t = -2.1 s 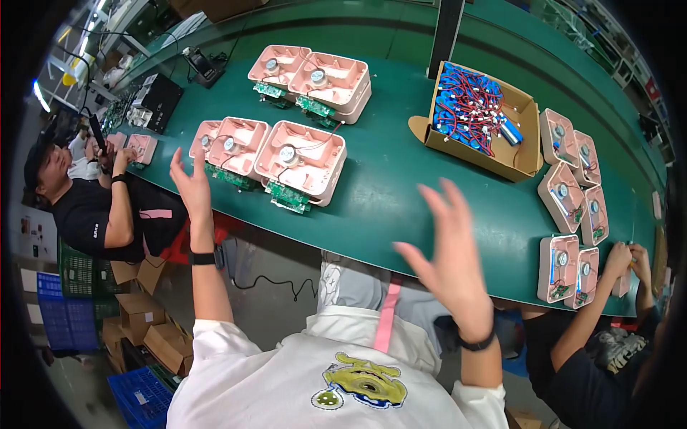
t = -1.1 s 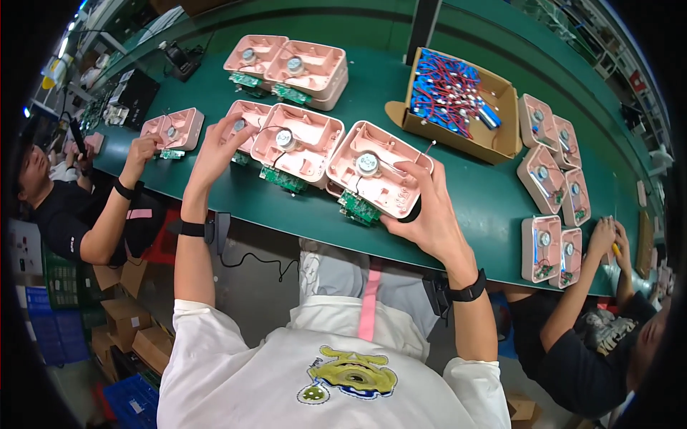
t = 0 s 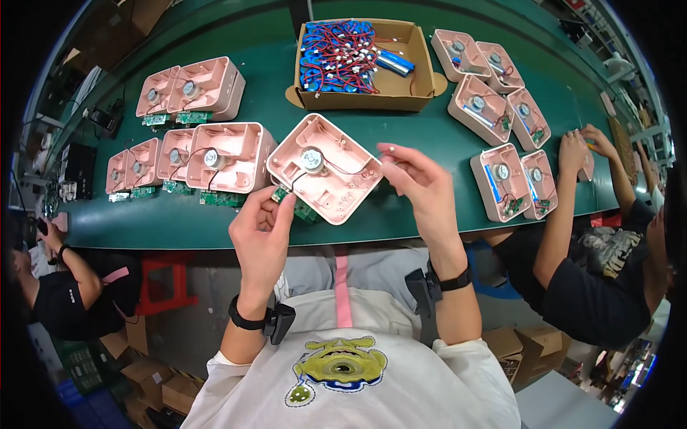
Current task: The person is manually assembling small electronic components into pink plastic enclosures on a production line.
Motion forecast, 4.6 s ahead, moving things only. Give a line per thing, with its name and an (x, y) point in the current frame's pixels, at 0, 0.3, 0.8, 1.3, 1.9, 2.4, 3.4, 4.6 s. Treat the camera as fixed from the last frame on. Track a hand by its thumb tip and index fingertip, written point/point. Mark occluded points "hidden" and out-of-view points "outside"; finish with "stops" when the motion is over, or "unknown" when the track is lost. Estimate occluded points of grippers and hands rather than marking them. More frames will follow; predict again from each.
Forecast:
blue battery with wires: (394, 63) (394, 63) (394, 63) (394, 63) (394, 63) (394, 63) hidden (407, 90)
green circuit board: (294, 204) (294, 203) (296, 199) (297, 197) (299, 194) (297, 193) (279, 183) (280, 188)
left hand: (292, 202)/(281, 193) (288, 194)/(276, 186) (288, 189)/(276, 179) (291, 184)/(282, 170) (297, 187)/(287, 171) (295, 187)/(288, 172) (280, 188)/(276, 177) (282, 188)/(276, 178)
right hand: (389, 171)/(388, 151) (371, 151)/(359, 141) (349, 149)/(335, 139) (331, 161)/(327, 158) (310, 177)/(315, 170) (307, 175)/(310, 169) (387, 78)/(390, 73) (438, 42)/(428, 33)

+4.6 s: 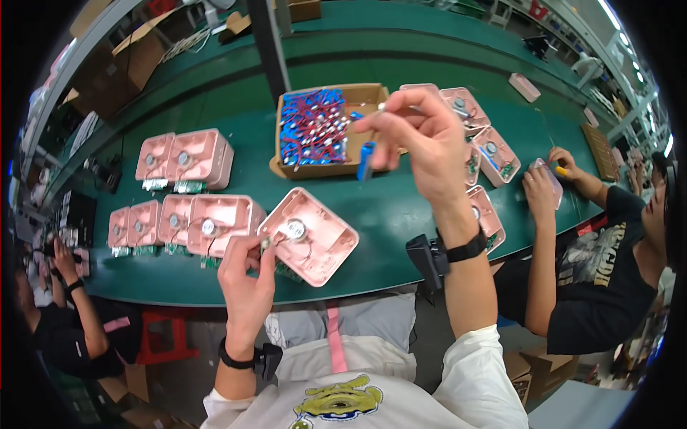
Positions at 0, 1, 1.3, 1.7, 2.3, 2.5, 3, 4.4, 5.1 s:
blue battery with wires: (366, 161) (272, 213) (291, 207) (297, 211) (315, 190) (316, 192) (304, 208) (314, 224) (294, 236)
green circuit board: (267, 249) (275, 226) (274, 227) (276, 227) (278, 234) (278, 234) (276, 230) (302, 264) (301, 261)
left hand: (269, 249)/(263, 240) (277, 229)/(272, 220) (276, 229)/(269, 222) (279, 230)/(274, 224) (283, 241)/(277, 227) (283, 241)/(276, 226) (278, 239)/(274, 221) (283, 246)/(279, 242) (282, 241)/(277, 241)
right hand: (390, 113)/(381, 105) (274, 172)/(268, 169) (281, 180)/(281, 179) (286, 221)/(289, 210) (290, 228)/(291, 227) (291, 228)/(290, 229) (329, 196)/(320, 187) (330, 221)/(318, 201) (306, 237)/(298, 223)

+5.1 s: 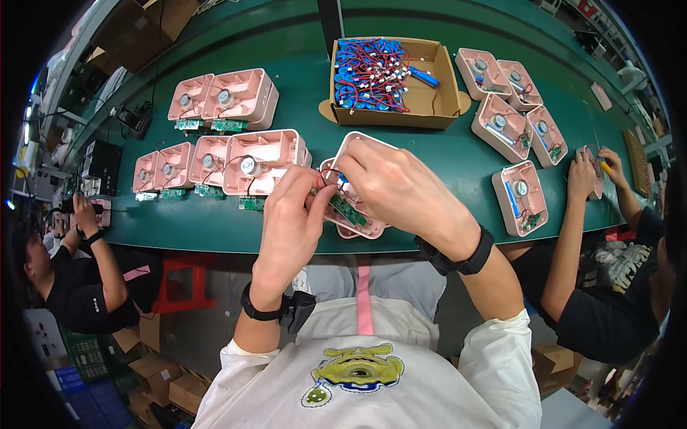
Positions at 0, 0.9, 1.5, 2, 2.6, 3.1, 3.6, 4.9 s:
pink enclosure with speaker: (365, 188) (361, 183) (364, 177) (367, 178) (366, 179) (369, 181) (375, 194) (379, 200)
blue battery with wires: (345, 182) (342, 168) (348, 170) (348, 181) (342, 182) (346, 165) (351, 185) (360, 191)
green circuit board: (348, 210) (361, 214) (352, 211) (357, 207) (357, 200) (363, 200) (361, 207) (375, 222)
left hand: (328, 188)/(323, 187) (353, 224)/(335, 176) (333, 193)/(353, 163) (337, 194)/(356, 172) (338, 198)/(347, 177) (340, 200)/(350, 182) (342, 201)/(359, 176) (344, 237)/(375, 175)
right hand: (356, 185)/(350, 169) (362, 183)/(351, 171) (372, 215)/(374, 199) (369, 219)/(383, 206) (375, 209)/(384, 204) (376, 214)/(387, 206) (382, 215)/(382, 206) (394, 228)/(396, 217)

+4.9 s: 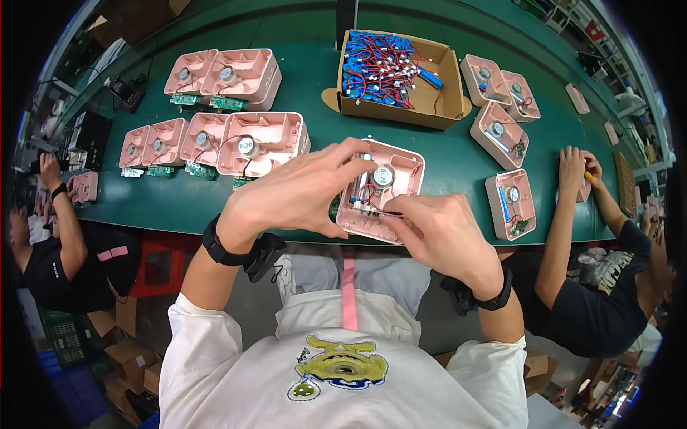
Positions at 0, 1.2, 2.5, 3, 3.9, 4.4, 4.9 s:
pink enclosure with speaker: (381, 191) (382, 177) (500, 177) (517, 179) stops
pink enclosure with speaker: (359, 222) (359, 222) (365, 190) (376, 191) (394, 193) stops
blue battery with wires: (361, 180) (371, 189) (495, 177) (509, 176) stops
green circuit board: (376, 212) (397, 212) (503, 202) (522, 201) stops
green circuit board: (335, 206) (335, 206) hidden hidden (351, 173) (361, 165) (365, 166)
left hand: (339, 227)/(376, 166) (351, 208)/(365, 167) (356, 236)/(362, 207) (352, 237)/(360, 215) (361, 182)/(358, 163) (363, 172)/(363, 164) (367, 171)/(364, 163)
right hand: (391, 220)/(394, 210) (381, 226)/(408, 170) (491, 199)/(523, 180) (451, 190)/(468, 170) (422, 144)/(404, 143) (428, 146)/(416, 150) (386, 168)/(389, 171)

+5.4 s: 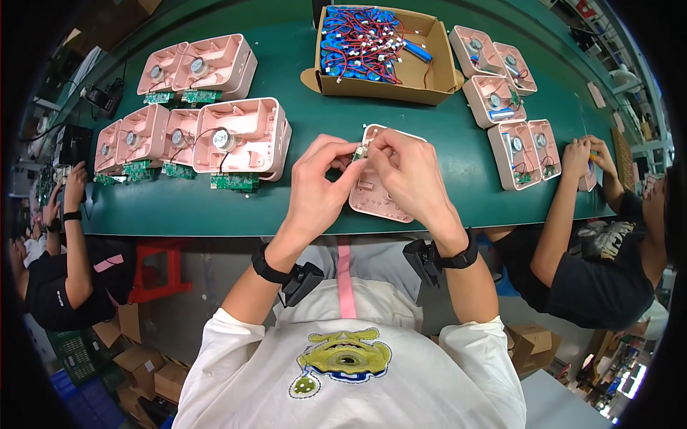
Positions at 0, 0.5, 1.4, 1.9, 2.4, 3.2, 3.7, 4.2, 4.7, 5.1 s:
blue battery with wires: (418, 50) (418, 50) (411, 48) (419, 74) (472, 119) hidden hidden (407, 186) (394, 193) (396, 177)
green circuit board: (359, 153) (358, 152) (347, 156) (345, 154) (345, 154) (359, 147) (363, 149) (362, 141) (361, 144) (356, 170)
left hand: (359, 163)/(357, 147) (360, 163)/(358, 147) (353, 163)/(350, 151) (351, 161)/(348, 148) (349, 161)/(347, 149) (361, 155)/(358, 145) (363, 156)/(360, 147) (364, 148)/(363, 138) (367, 152)/(365, 141) (361, 177)/(363, 163)
right hand: (374, 150)/(375, 151) (377, 148)/(375, 147) (425, 72)/(427, 71) (442, 48)/(434, 50) (508, 54)/(483, 45) (388, 148)/(394, 145) (378, 151)/(383, 152) (404, 155)/(409, 143) (399, 179)/(410, 169) (397, 180)/(412, 168)

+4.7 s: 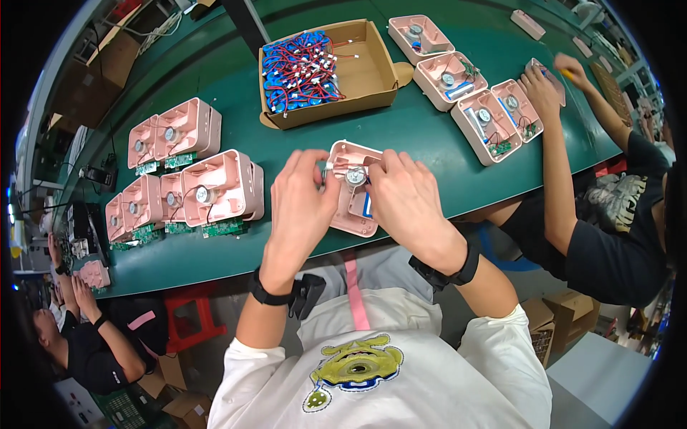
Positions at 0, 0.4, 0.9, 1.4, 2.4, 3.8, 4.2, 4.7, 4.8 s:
pink enclosure with speaker: (355, 189) (362, 194) (362, 194) (362, 194) (362, 194) (360, 209) stops
blue battery with wires: (369, 204) (368, 189) (377, 176) (368, 171) (341, 162) (339, 174) (335, 173) (338, 178) (338, 178)
green circuit board: (323, 167) (326, 193) (334, 202) (320, 201) (340, 198) (352, 221) (358, 224) (355, 218) (355, 218)
left hand: (331, 173)/(327, 164) (332, 197)/(330, 185) (335, 195)/(335, 185) (327, 186)/(327, 183) (346, 183)/(337, 178) (349, 233)/(336, 205) (354, 237)/(338, 210) (350, 232)/(339, 203) (349, 232)/(339, 202)
right hand: (373, 189)/(380, 176) (371, 190)/(382, 175) (375, 184)/(379, 163) (377, 185)/(368, 159) (343, 167)/(324, 152) (344, 179)/(327, 167) (344, 179)/(326, 168) (345, 184)/(327, 175) (345, 184)/(327, 175)

